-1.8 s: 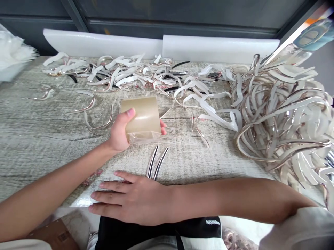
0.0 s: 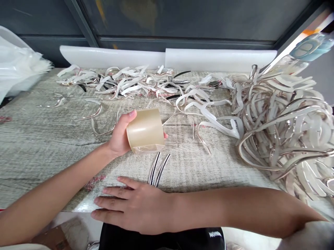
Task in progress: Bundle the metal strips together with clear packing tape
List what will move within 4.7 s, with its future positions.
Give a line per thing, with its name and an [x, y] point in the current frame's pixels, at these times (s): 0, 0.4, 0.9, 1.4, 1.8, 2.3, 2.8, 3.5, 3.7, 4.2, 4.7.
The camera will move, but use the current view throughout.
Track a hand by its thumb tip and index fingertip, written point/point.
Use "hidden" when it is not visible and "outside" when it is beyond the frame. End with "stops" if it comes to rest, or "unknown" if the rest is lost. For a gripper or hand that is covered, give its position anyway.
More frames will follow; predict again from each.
roll of clear packing tape: [146, 130] [149, 137] [149, 139] [136, 140] [135, 140] [136, 140] [137, 140] [137, 141] [137, 141] [151, 142] [150, 142]
left hand: [136, 110]/[159, 117] [124, 106]/[163, 126] [130, 108]/[164, 132] [121, 98]/[142, 132] [123, 101]/[129, 129] [126, 102]/[133, 131] [123, 99]/[137, 131] [126, 100]/[137, 134] [128, 103]/[153, 129] [134, 106]/[173, 128] [129, 106]/[170, 122]

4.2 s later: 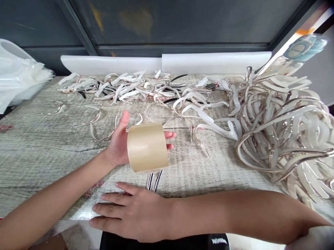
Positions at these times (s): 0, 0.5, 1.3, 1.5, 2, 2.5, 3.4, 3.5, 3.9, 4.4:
roll of clear packing tape: [148, 147] [147, 146] [148, 146] [148, 146] [148, 146] [148, 146] [151, 154] [150, 150] [148, 146] [147, 147]
left hand: [130, 112]/[170, 133] [126, 112]/[166, 126] [125, 112]/[165, 125] [124, 111]/[165, 127] [125, 112]/[165, 128] [132, 117]/[166, 128] [146, 151]/[171, 134] [141, 146]/[171, 132] [133, 130]/[164, 130] [134, 131]/[164, 131]
right hand: [114, 226]/[94, 223] [115, 225]/[95, 223] [114, 225]/[94, 223] [114, 226]/[94, 223] [114, 226]/[94, 224] [114, 226]/[94, 223] [115, 227]/[95, 219] [117, 228]/[98, 216] [114, 231]/[89, 213] [119, 227]/[96, 212]

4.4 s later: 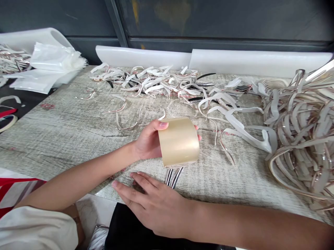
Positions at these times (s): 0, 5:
left hand: [170, 123]/[197, 128] [172, 140]/[194, 153]

